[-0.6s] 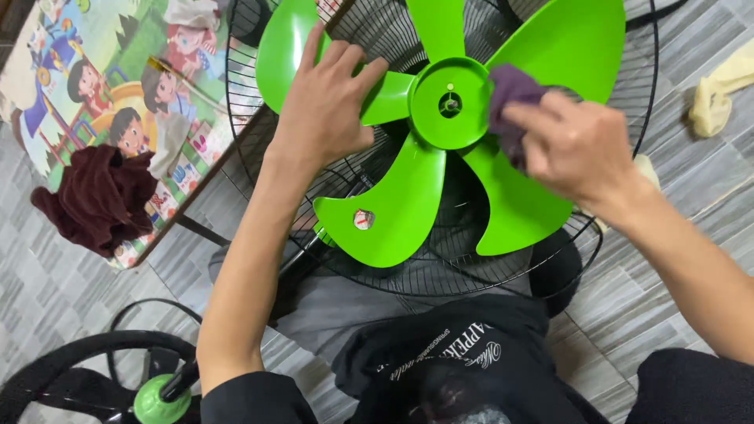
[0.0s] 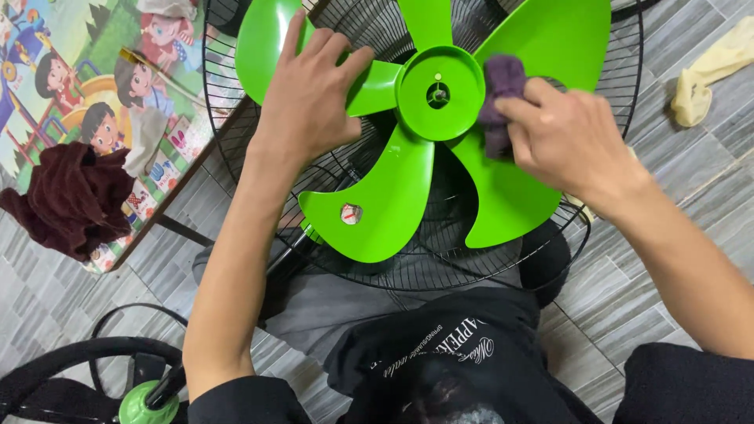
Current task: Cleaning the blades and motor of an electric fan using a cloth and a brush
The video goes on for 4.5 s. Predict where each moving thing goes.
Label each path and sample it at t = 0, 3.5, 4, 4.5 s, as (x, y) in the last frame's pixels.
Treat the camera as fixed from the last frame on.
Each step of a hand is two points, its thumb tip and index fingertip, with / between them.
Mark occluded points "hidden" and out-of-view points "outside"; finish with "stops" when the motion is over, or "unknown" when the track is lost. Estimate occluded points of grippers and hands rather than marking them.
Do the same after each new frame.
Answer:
black pedestal fan with green blades: (418, 139) (339, 180) (357, 154) (368, 145)
yellow and white toothbrush: (163, 74) (163, 74) (236, 28) outside
left hand: (345, 105)/(364, 53) (308, 257)/(264, 237) (276, 243)/(272, 233) (274, 236)/(266, 225)

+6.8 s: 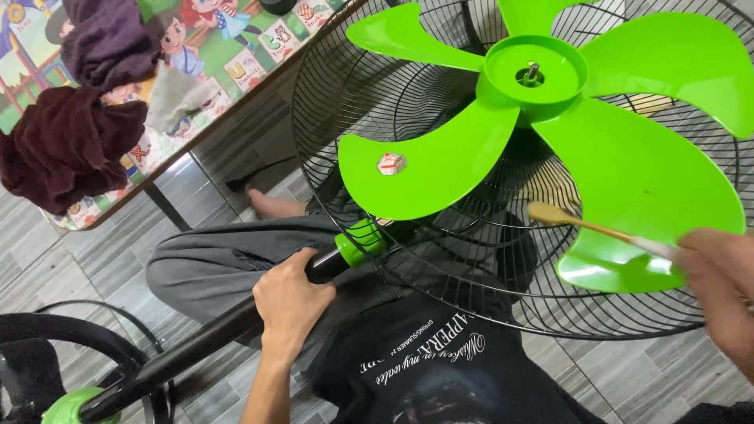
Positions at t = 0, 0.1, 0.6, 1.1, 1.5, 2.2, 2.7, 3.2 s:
yellow and white toothbrush: (615, 234) (573, 241) (562, 228) (550, 234) (540, 166) hidden hidden (478, 170)
right hand: (687, 265)/(691, 240) (628, 263)/(618, 245) (592, 258)/(575, 221) (572, 249)/(572, 222) (559, 189)/(576, 179) (541, 184)/(561, 181) (537, 214)/(542, 215) (491, 187)/(517, 192)

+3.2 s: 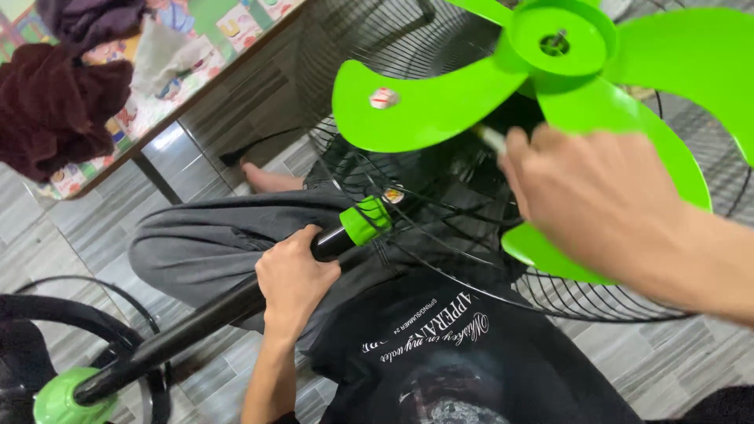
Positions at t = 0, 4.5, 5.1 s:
black pedestal fan with green blades: (477, 135) (541, 163) (543, 167)
yellow and white toothbrush: (494, 140) hidden (627, 99)
left hand: (322, 257)/(317, 238) (381, 250)/(382, 243) (372, 263)/(376, 256)
right hand: (512, 149)/(540, 155) outside (646, 91)/(679, 133)

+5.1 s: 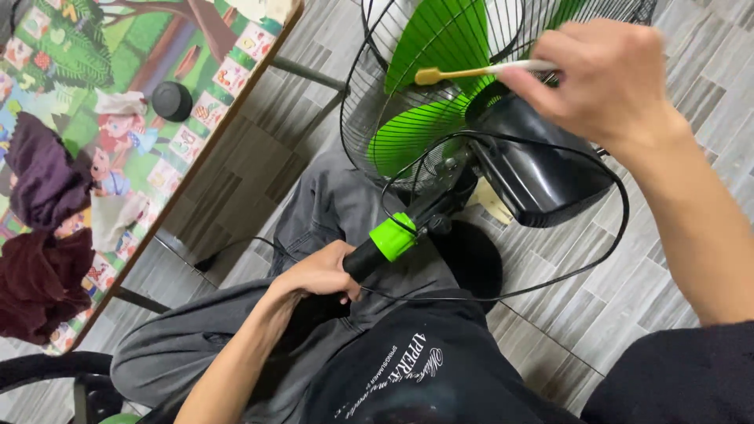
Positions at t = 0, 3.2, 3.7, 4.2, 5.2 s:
black pedestal fan with green blades: (471, 153) (468, 143) (466, 143) (463, 137) (469, 133)
yellow and white toothbrush: (492, 71) (501, 71) (518, 34) (503, 3) outside
right hand: (504, 57)/(556, 75) (508, 56)/(557, 33) (502, 24)/(550, 20) (476, 12)/(526, 9) outside

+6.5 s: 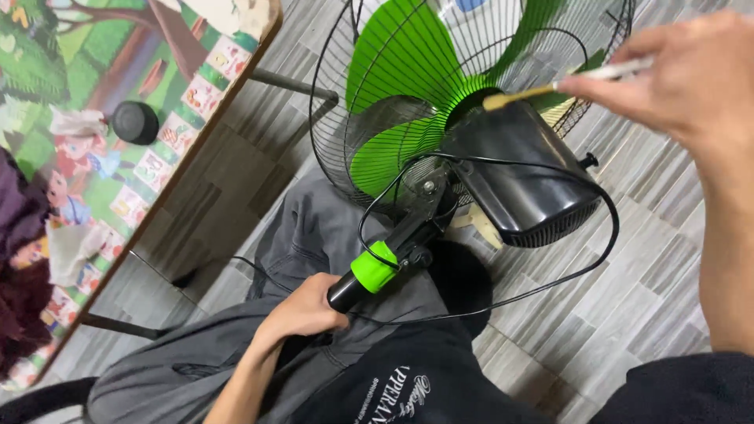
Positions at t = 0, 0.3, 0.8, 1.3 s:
yellow and white toothbrush: (565, 84) (550, 82) (526, 103) (503, 107)
right hand: (559, 85)/(619, 54) (551, 78)/(609, 43) (528, 91)/(577, 70) (509, 93)/(553, 57)

